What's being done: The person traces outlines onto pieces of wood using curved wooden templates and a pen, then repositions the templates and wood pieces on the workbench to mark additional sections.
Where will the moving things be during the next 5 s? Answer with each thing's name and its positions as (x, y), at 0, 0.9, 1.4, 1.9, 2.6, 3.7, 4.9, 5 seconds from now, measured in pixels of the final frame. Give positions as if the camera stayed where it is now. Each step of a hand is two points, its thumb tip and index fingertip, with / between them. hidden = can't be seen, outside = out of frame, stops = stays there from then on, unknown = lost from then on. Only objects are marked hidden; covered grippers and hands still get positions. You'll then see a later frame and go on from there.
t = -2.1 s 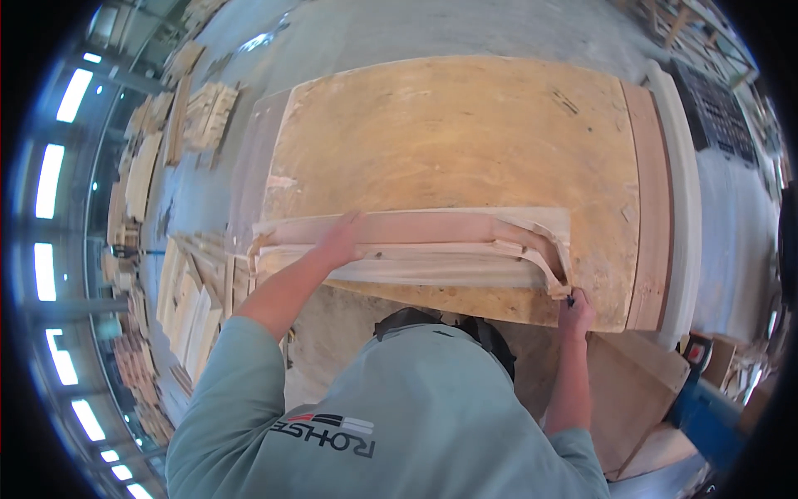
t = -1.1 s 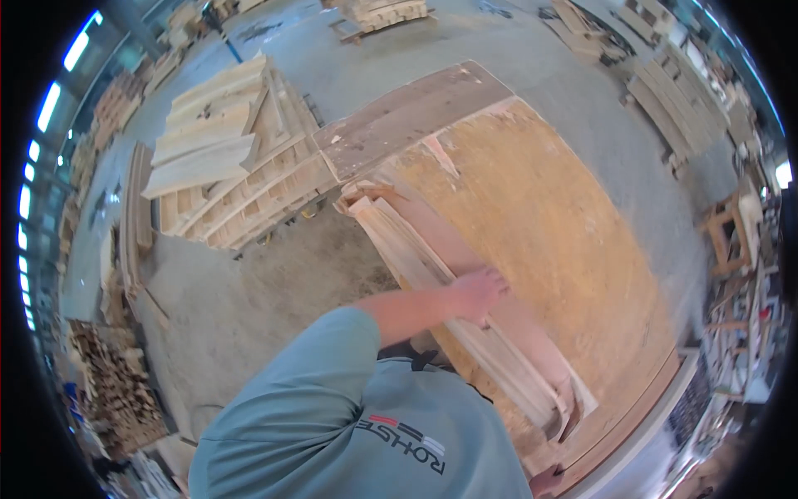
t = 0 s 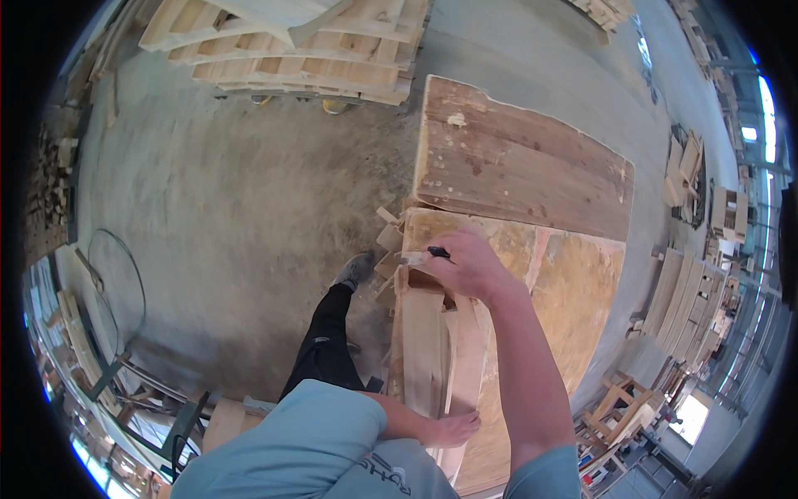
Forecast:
curved wooden template: (465, 393) (469, 380) (472, 379) (474, 373) (487, 374) (453, 414) (457, 425) (456, 426)
black pen: (435, 252) (428, 262) (428, 261) (427, 261) (526, 374) (367, 465) (398, 471) (400, 471)
left hand: (457, 434)/(465, 426) (461, 438)/(472, 428) (465, 436)/(474, 427) (465, 437)/(473, 428) (468, 438)/(474, 430) (437, 402)/(476, 397) (441, 382)/(480, 384) (441, 382)/(480, 384)
right hand: (428, 261)/(434, 255) (426, 289)/(414, 259) (429, 280)/(416, 256) (426, 278)/(418, 257) (510, 367)/(520, 360) (377, 463)/(378, 457) (408, 467)/(404, 471) (408, 467)/(406, 473)

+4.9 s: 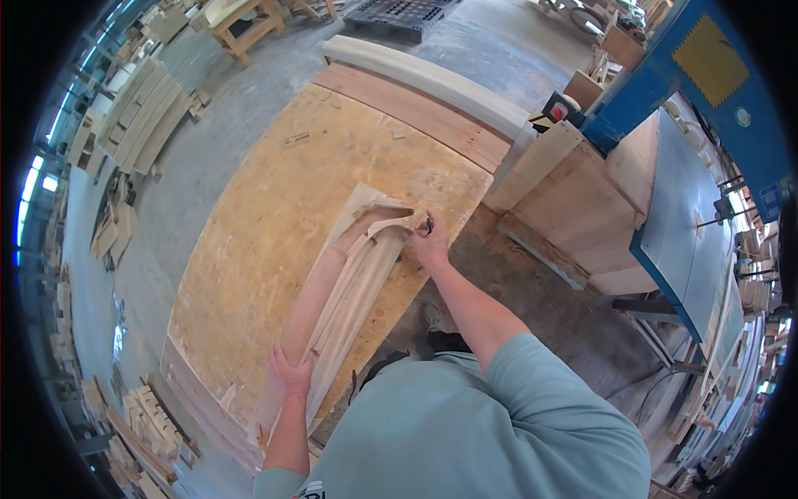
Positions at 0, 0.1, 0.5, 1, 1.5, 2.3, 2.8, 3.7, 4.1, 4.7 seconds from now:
curved wooden template: (307, 312) (307, 314) (306, 312) (304, 311) (306, 318) (299, 347) (299, 356) (305, 355) (284, 379) (284, 376)
black pen: (428, 226) (423, 225) (422, 224) (420, 224) (418, 241) (344, 296) (317, 315) (323, 322) (320, 311) (318, 313)
left hand: (309, 357)/(277, 343) (308, 357)/(276, 343) (308, 357)/(275, 342) (306, 357)/(274, 343) (312, 359)/(279, 345) (321, 348)/(287, 338) (312, 338)/(294, 330) (326, 441)/(333, 433) (295, 459)/(302, 450) (295, 448)/(302, 445)
right hand: (408, 232)/(424, 213) (407, 234)/(423, 210) (407, 235)/(415, 211) (406, 233)/(414, 212) (402, 250)/(401, 240) (338, 310)/(342, 300) (339, 326)/(299, 313) (345, 325)/(306, 328) (343, 312)/(303, 316) (338, 315)/(301, 318)

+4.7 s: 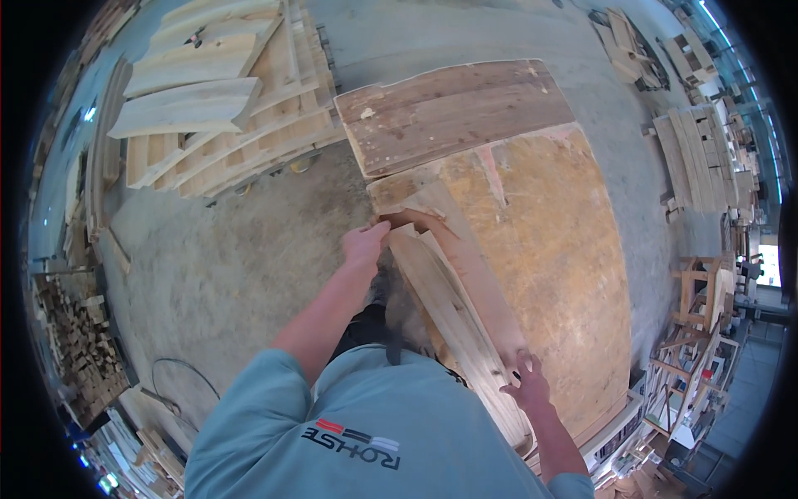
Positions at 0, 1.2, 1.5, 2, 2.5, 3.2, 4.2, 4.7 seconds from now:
curved wooden template: (490, 306) (501, 338) (505, 339) (487, 313) (488, 316) (492, 319) (473, 313) (499, 348)
black pen: (516, 375) (501, 369) (521, 360) (552, 285) (433, 200) (411, 196) (520, 333) (545, 398)
left hand: (387, 222)/(385, 232) (486, 340)/(495, 335) (488, 337)/(496, 332) (484, 348)/(488, 342) (497, 359)/(499, 353) (501, 365)/(506, 354) (477, 356)/(489, 350) (469, 341)/(490, 334)
right hand: (504, 390)/(521, 353) (493, 387)/(509, 349) (511, 374)/(522, 350) (559, 278)/(545, 281) (428, 203)/(425, 198) (405, 202)/(408, 201) (517, 331)/(519, 323) (544, 397)/(544, 393)

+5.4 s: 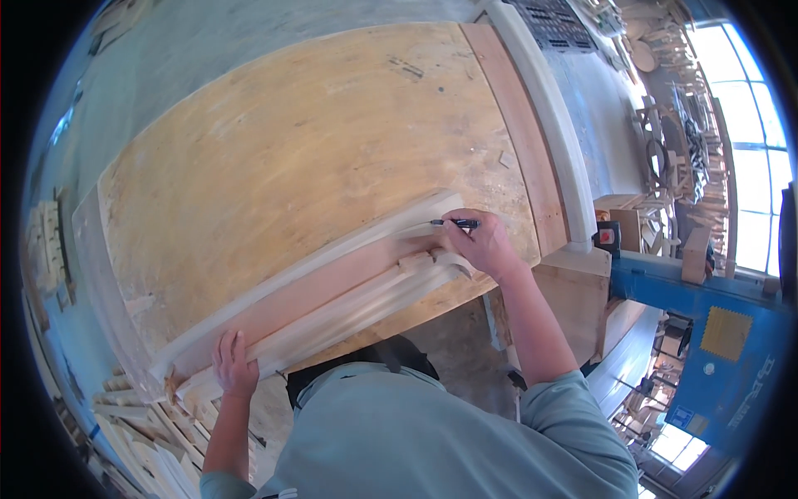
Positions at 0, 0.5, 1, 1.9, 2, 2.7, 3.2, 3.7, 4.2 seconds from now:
curved wooden template: (299, 299) (294, 296) (280, 300) (257, 298) (257, 298) (282, 288) (278, 283) (288, 275) (269, 288)
black pen: (456, 223) (488, 233) (493, 257) (305, 340) (302, 338) (469, 284) (467, 285) (436, 266) (329, 324)
left hand: (246, 358)/(239, 334) (241, 354)/(233, 335) (240, 355)/(225, 335) (243, 362)/(223, 332) (243, 362)/(223, 332) (238, 336)/(236, 318) (231, 334)/(236, 315) stops
right hand: (451, 226)/(450, 218) (484, 234)/(482, 230) (488, 258)/(487, 254) (319, 358)/(325, 348) (317, 355)/(324, 346) (462, 280)/(464, 274) (462, 282)/(465, 275) (430, 265)/(436, 255) (327, 322)/(330, 314)

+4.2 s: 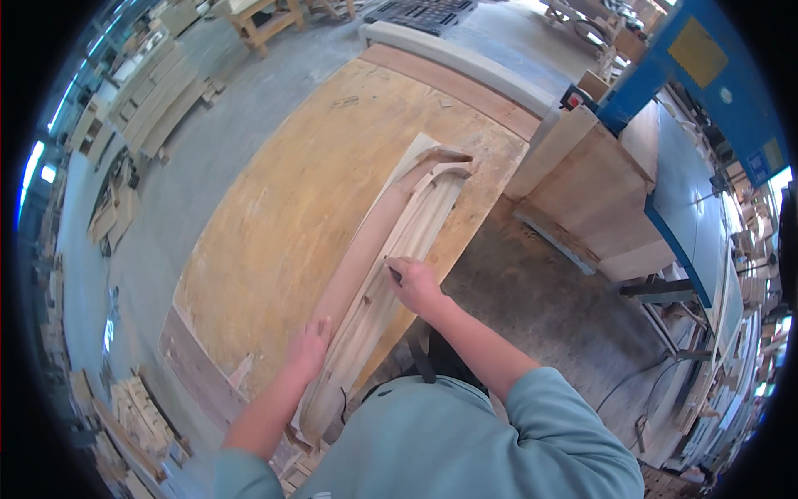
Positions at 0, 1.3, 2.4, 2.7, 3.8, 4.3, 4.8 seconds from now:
curved wooden template: (342, 284) (339, 293) (353, 268) (334, 277) (270, 222) (288, 226) (284, 240)
pale wooden plank: (365, 299) (365, 299) (365, 299) (365, 299) (365, 299) (365, 299) (381, 270)
black pen: (394, 273) (321, 415) (388, 434) (474, 433) (530, 281) (488, 147) (415, 122)
left hand: (322, 340)/(326, 318) (331, 315)/(329, 312) (342, 302)/(342, 289) (339, 321)/(334, 315) (260, 270)/(258, 268) (270, 278)/(267, 278) (374, 350)/(362, 361)
right hand: (392, 271)/(390, 264) (323, 415)/(315, 406) (386, 434)/(384, 427) (471, 433)/(471, 426) (524, 283)/(526, 270) (493, 158)/(485, 144) (425, 149)/(429, 154)

